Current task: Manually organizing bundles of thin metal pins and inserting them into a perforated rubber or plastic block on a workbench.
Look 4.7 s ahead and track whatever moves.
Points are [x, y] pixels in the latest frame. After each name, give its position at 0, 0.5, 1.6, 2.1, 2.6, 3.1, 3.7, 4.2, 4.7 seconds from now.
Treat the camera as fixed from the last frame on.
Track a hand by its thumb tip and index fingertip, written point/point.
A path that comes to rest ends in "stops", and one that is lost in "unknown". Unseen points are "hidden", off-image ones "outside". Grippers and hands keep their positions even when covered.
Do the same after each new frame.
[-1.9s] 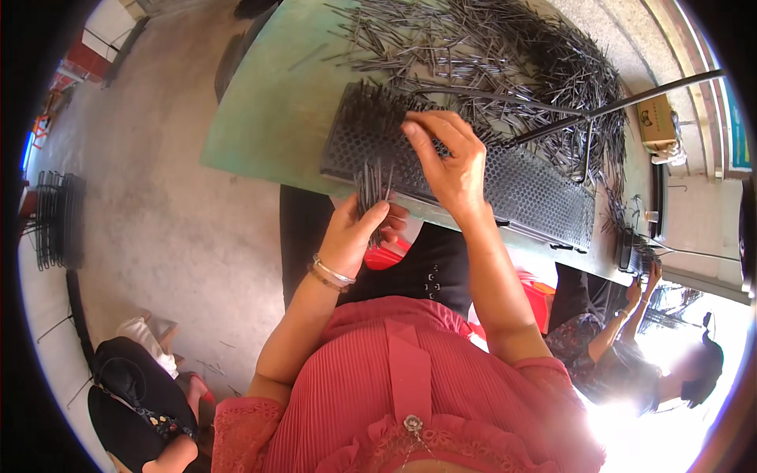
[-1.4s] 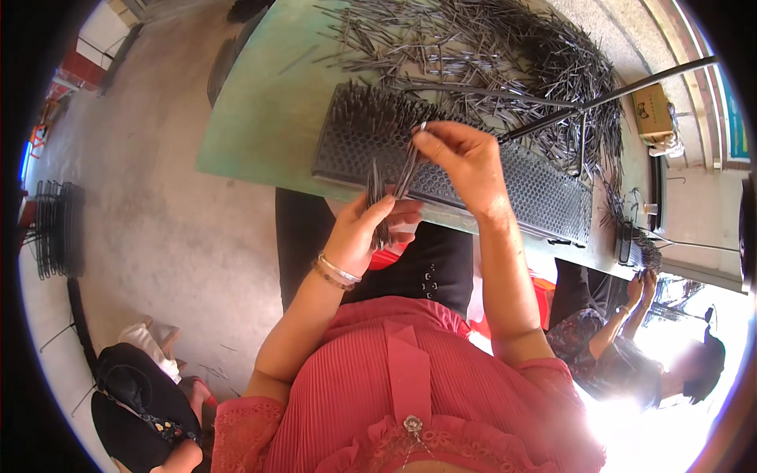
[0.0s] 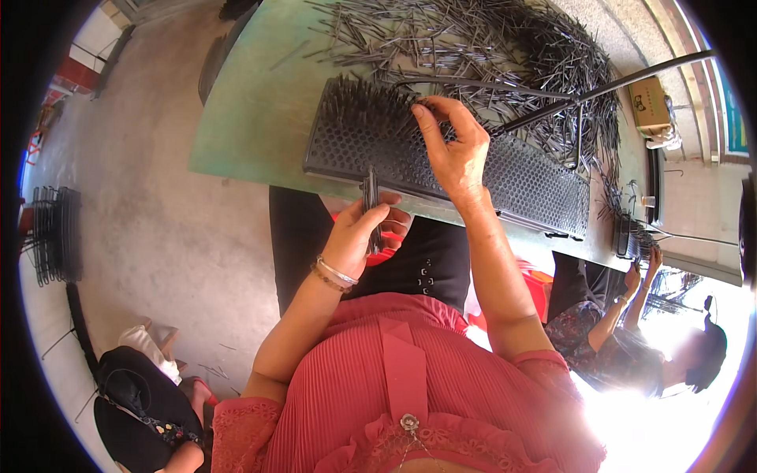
bundle of thin dark pins: [371, 203] [371, 202] [371, 202] [380, 203] [383, 205] [390, 203] [400, 198] [405, 199] [398, 199]
left hand: [382, 207]/[395, 201] [382, 207]/[394, 201] [381, 207]/[393, 201] [389, 202]/[403, 199] [392, 204]/[404, 203] [399, 208]/[412, 204] [413, 204]/[422, 205] [410, 207]/[417, 208] [405, 211]/[414, 208]
right hand: [419, 112]/[426, 103] [412, 117]/[419, 107] [405, 122]/[406, 105] [406, 119]/[405, 103] [411, 120]/[413, 106] [403, 171]/[405, 164] [470, 114]/[466, 109] [448, 117]/[455, 107] [441, 121]/[451, 109]

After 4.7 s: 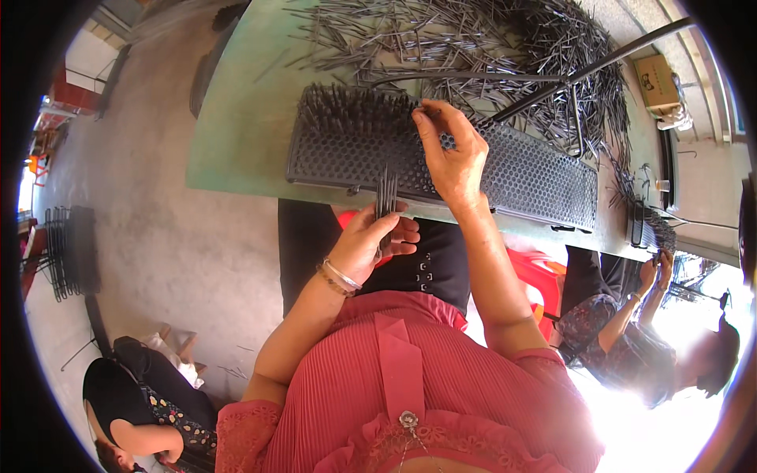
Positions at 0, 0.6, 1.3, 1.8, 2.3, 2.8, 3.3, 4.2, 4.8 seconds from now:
bundle of thin dark pins: [386, 201] [389, 200] [385, 196] [390, 192] [389, 195] [394, 196] [416, 196] [409, 197] [405, 205]
left hand: [393, 214]/[403, 210] [393, 214]/[405, 209] [391, 208]/[405, 201] [394, 203]/[410, 201] [393, 206]/[410, 205] [398, 209]/[414, 208] [416, 209]/[433, 211] [422, 207]/[429, 204] [417, 220]/[426, 214]
right hand: [419, 118]/[429, 104] [413, 130]/[410, 114] [402, 162]/[408, 148] [462, 116]/[462, 108] [443, 127]/[448, 114] [431, 133]/[432, 122] [430, 175]/[430, 163] [476, 118]/[483, 112] [449, 128]/[453, 118]

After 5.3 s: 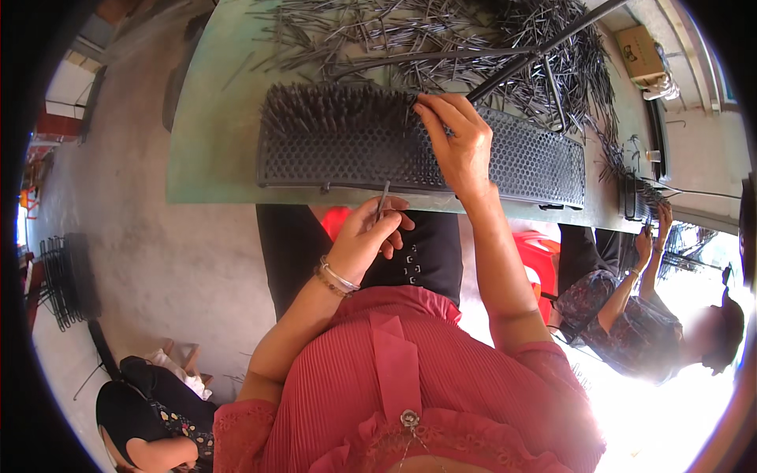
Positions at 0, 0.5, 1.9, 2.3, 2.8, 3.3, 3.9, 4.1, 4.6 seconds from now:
left hand: [396, 214]/[406, 210] [396, 217]/[406, 213] [383, 213]/[396, 207] [383, 214]/[395, 207] [374, 211]/[391, 199] [373, 205]/[394, 201] [395, 193]/[400, 164] [404, 191]/[407, 158] [396, 197]/[403, 163]
right hand: [424, 109]/[426, 98] [414, 117]/[417, 102] [420, 120]/[422, 109] [399, 121]/[401, 112] [399, 118]/[400, 109] [389, 121]/[393, 113] [471, 109]/[472, 97] [463, 103]/[470, 92] [428, 115]/[433, 103]

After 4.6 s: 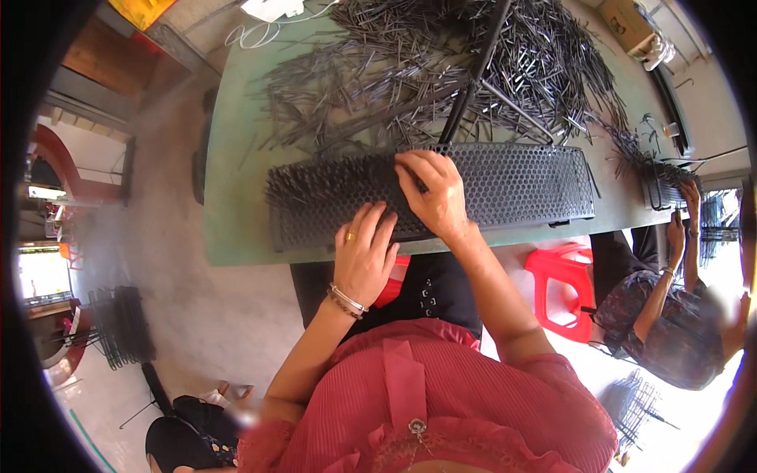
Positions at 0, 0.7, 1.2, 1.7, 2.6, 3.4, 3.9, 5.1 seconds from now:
large pile of loose dark pins: [467, 71] [467, 71] [505, 60] [490, 60] [469, 70] [462, 79] [494, 86] [483, 78]
left hand: [396, 247]/[395, 217] [440, 55]/[420, 33] [500, 15]/outside [488, 27]/outside [375, 81]/[375, 61] [370, 90]/[368, 68] [382, 84]/[378, 73] [406, 87]/[385, 71]
right hand: [407, 170]/[407, 159] [584, 169]/[587, 162] [525, 42]/[548, 43] [519, 38]/[540, 43] [440, 1]/[459, 6] [488, 15]/[494, 10] [553, 61]/[557, 60] [599, 234]/[598, 227]

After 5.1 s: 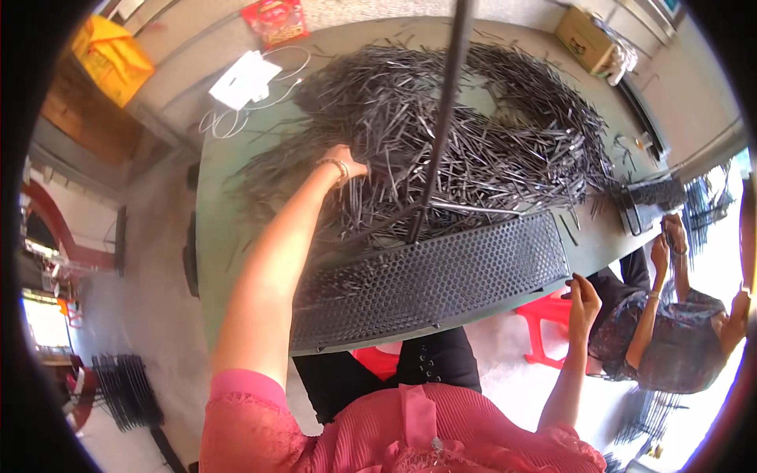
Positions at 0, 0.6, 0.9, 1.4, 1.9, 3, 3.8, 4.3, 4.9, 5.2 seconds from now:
thick bundle of thin dark pins: hidden hidden hidden hidden hidden [268, 169] [265, 158] [227, 179] [241, 185] [242, 138]
large pile of loose dark pins: [450, 142] [415, 143] stops
left hand: [373, 171]/[352, 155] [332, 186]/[315, 157] [340, 209]/[309, 174] [334, 189]/[333, 177] [309, 168]/[304, 156] [288, 162]/[286, 165] [282, 152]/[281, 155] [242, 167]/[242, 172] [249, 167]/[254, 170] [223, 116]/[233, 119]
right hand: [577, 284]/[576, 277] [577, 295]/[578, 286] [573, 296]/[574, 288] [568, 297]/[568, 289] [560, 297]/[559, 290] [546, 300]/[543, 296] [546, 300]/[545, 295] [546, 304]/[545, 297] [547, 303]/[545, 295] [487, 301]/[487, 280]

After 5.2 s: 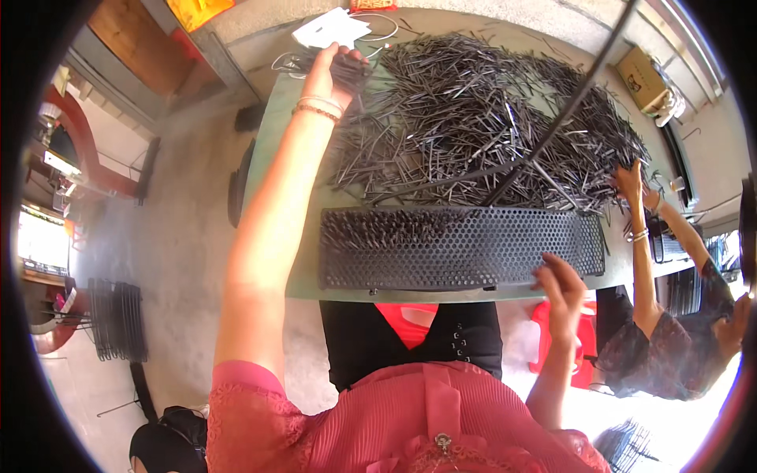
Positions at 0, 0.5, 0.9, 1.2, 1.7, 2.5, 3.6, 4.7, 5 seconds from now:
thick bundle of thin dark pins: [341, 71] [374, 94] [337, 95] [341, 91] [381, 242] [429, 305] [439, 306] stops
left hand: [329, 45]/[337, 51] [357, 59]/[367, 66] [329, 66]/[332, 73] [358, 87]/[361, 86] [405, 245]/[410, 240] [445, 302]/[453, 298] [450, 295]/[455, 296] [457, 298]/[461, 293] [459, 300]/[464, 299]
right hand: [542, 270]/[543, 252] [408, 122]/[406, 106] [430, 104]/[426, 104] [410, 91]/[418, 97] [388, 186]/[375, 170] [462, 240]/[454, 229] [474, 262]/[472, 247] [459, 204]/[462, 188] [454, 209]/[455, 199]

